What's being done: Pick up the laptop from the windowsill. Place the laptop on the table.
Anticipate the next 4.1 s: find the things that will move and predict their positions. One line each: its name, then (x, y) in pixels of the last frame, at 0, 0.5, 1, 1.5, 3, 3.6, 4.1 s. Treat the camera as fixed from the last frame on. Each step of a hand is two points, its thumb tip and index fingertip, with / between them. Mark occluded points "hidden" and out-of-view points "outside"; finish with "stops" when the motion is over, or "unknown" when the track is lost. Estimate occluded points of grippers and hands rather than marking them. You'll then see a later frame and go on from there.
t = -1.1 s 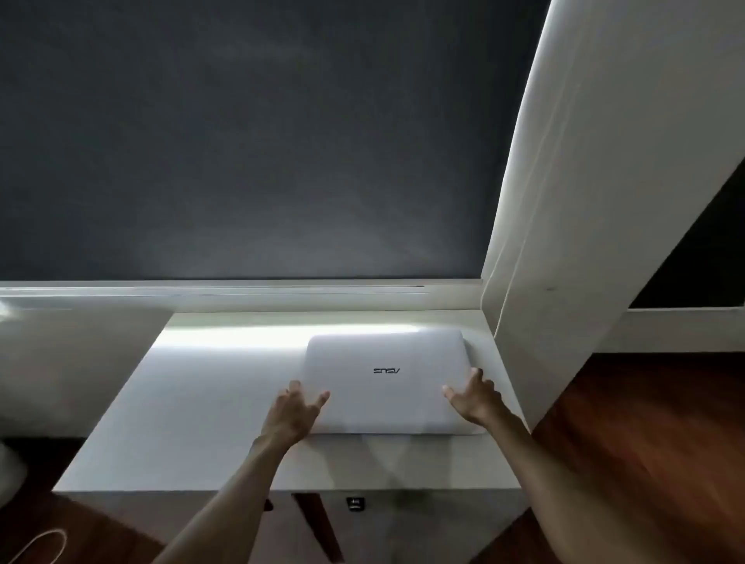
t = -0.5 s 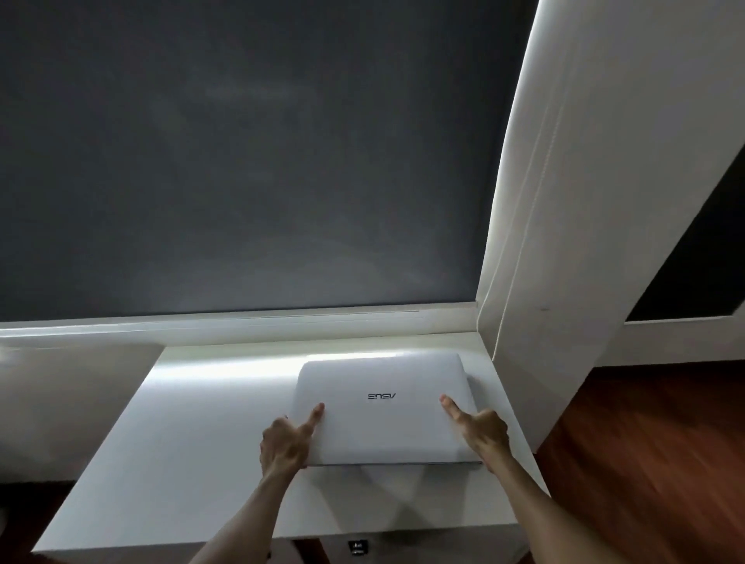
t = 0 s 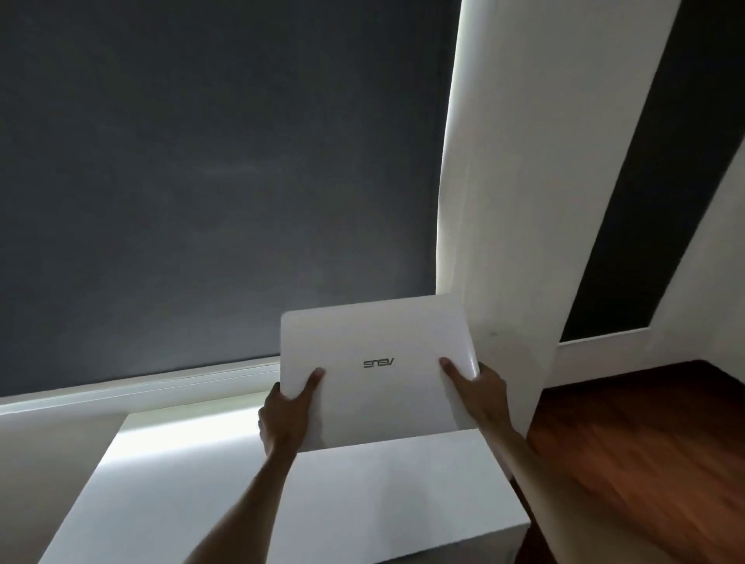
white ASUS laptop: (380, 371) (553, 347) outside outside outside outside outside
left hand: (319, 367)/(300, 386) (494, 323)/(461, 333) outside outside outside outside outside
right hand: (444, 357)/(453, 373) (651, 353)/(651, 371) outside outside outside outside outside

